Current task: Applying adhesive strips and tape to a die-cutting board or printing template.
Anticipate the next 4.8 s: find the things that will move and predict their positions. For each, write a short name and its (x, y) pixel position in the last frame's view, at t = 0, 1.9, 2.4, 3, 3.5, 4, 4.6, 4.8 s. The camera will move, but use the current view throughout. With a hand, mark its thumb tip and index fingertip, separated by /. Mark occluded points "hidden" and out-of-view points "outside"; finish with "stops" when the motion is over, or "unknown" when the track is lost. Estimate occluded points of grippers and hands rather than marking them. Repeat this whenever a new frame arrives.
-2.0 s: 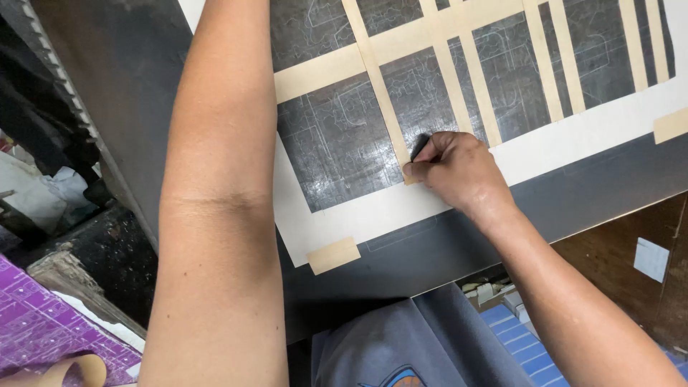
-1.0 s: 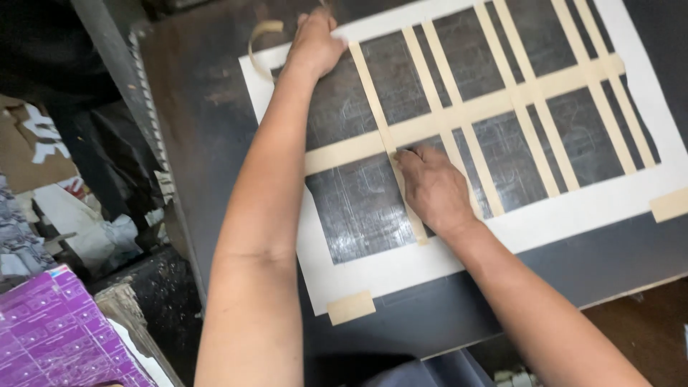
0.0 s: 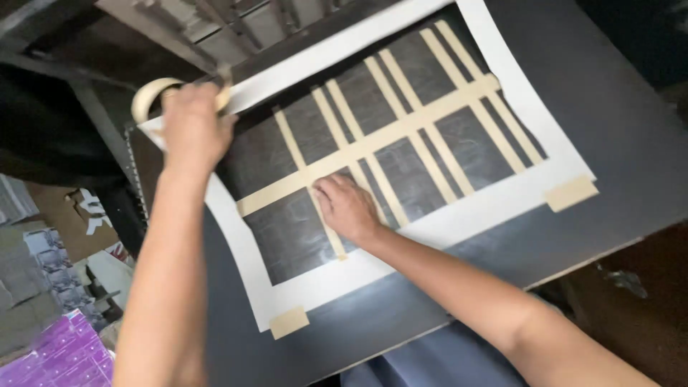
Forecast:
narrow tan paper tape strip: (148, 94) outside outside outside (347, 299) (437, 302) (585, 273) (598, 262)
white cardboard frame: (435, 233) (345, 331) (364, 313) (392, 261) (431, 256) stops
left hand: (233, 118)/(219, 94) (121, 265)/(124, 258) (104, 298)/(83, 249) (152, 203)/(103, 138) (383, 334)/(411, 295) (364, 253)/(399, 233) (469, 252)/(492, 236) (472, 253)/(493, 238)
right hand: (322, 191)/(321, 186) (335, 247)/(313, 242) (346, 253)/(324, 257) (284, 134)/(279, 115) (406, 318)/(391, 270) (508, 340)/(524, 318) outside outside

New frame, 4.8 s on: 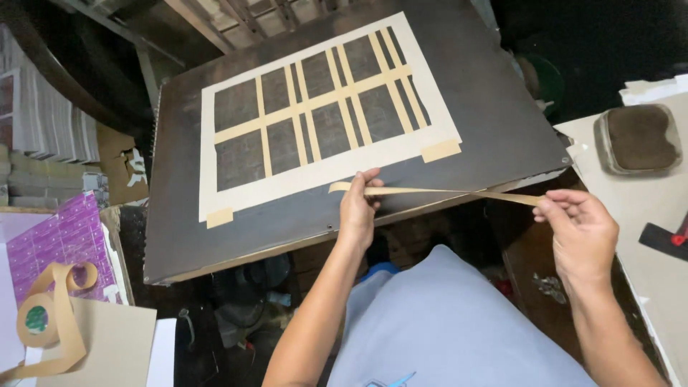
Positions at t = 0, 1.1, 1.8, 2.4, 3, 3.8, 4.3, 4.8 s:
narrow tan paper tape strip: (441, 191) (410, 189) (417, 198) (417, 193) (418, 189) (415, 186) (425, 232) (580, 119)
left hand: (357, 177)/(378, 173) (326, 195)/(329, 179) (329, 196)/(338, 188) (329, 198)/(339, 191) (329, 197)/(340, 192) (330, 197)/(341, 192) (337, 168)/(354, 174) (559, 46)/(551, 53)
right hand: (541, 207)/(544, 199) (497, 208)/(497, 202) (513, 206)/(513, 201) (510, 208)/(508, 205) (512, 206)/(512, 206) (503, 208)/(500, 206) (532, 279)/(526, 272) (644, 219)/(635, 215)

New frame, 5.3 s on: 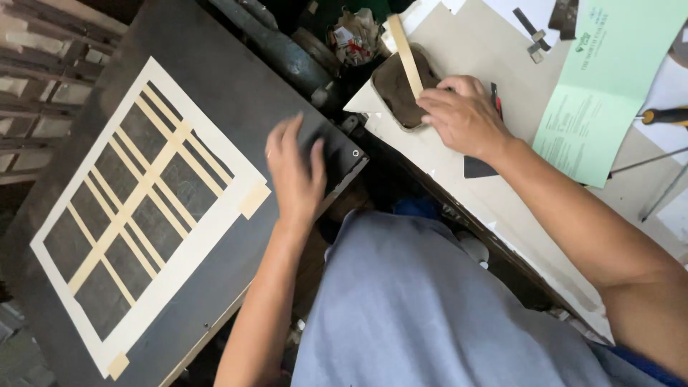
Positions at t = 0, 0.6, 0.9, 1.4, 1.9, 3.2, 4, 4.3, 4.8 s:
narrow tan paper tape strip: (406, 56) (394, 44) (389, 34) (405, 69) (411, 78) (429, 120) (436, 141) (439, 147) (380, 204)
left hand: (317, 141)/(297, 113) (271, 202)/(244, 194) (268, 205)/(243, 196) (270, 206)/(247, 197) (271, 205)/(248, 194) (273, 203)/(252, 192) (272, 203)/(251, 191) (273, 205)/(249, 192) (337, 183)/(350, 174)
right hand: (428, 119)/(423, 106) (433, 125)/(427, 101) (433, 118)/(431, 98) (428, 135)/(422, 110) (425, 133)/(419, 103) (418, 132)/(412, 88) (416, 130)/(411, 92) (422, 126)/(412, 94) unknown

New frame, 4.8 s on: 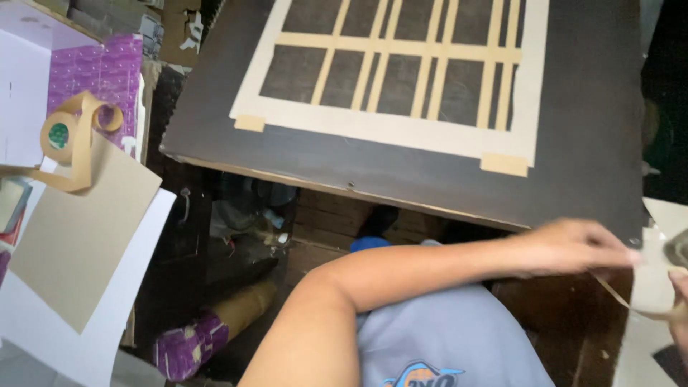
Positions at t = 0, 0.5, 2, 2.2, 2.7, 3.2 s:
narrow tan paper tape strip: (629, 305) hidden (327, 161) (300, 101) (303, 55) (324, 57)
left hand: (628, 252)/(620, 253) (585, 293)/(594, 312) (285, 58)/(283, 48) outside outside outside

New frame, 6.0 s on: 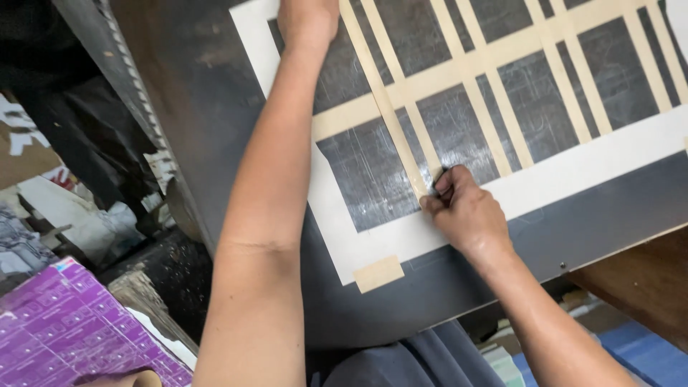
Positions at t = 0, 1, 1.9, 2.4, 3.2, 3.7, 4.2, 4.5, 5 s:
narrow tan paper tape strip: (384, 104) (383, 122) (373, 108) stops
white cardboard frame: (537, 183) (535, 196) (557, 223) (584, 257) (613, 329) (550, 240) (526, 207) (518, 195) (518, 195)
right hand: (425, 201)/(445, 191) (438, 208)/(440, 194) unknown

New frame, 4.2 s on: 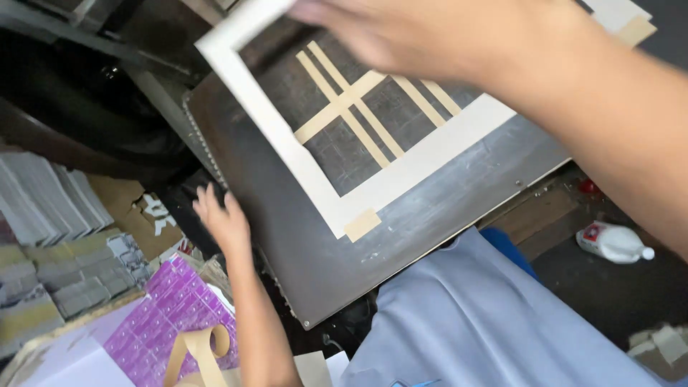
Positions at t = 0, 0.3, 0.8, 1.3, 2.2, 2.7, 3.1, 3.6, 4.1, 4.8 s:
white cardboard frame: (451, 130) (465, 131) stops
brown paper tape roll with loose tail: (202, 376) (202, 376) (202, 376) (202, 376) outside outside outside outside (194, 370) (208, 369)
left hand: (233, 197)/(213, 185) (271, 278)/(251, 268) (381, 370)/(361, 365) outside outside outside/(304, 362) (255, 207)/(263, 186) (288, 113)/(288, 106) (277, 89)/(270, 85) (283, 91)/(255, 79)

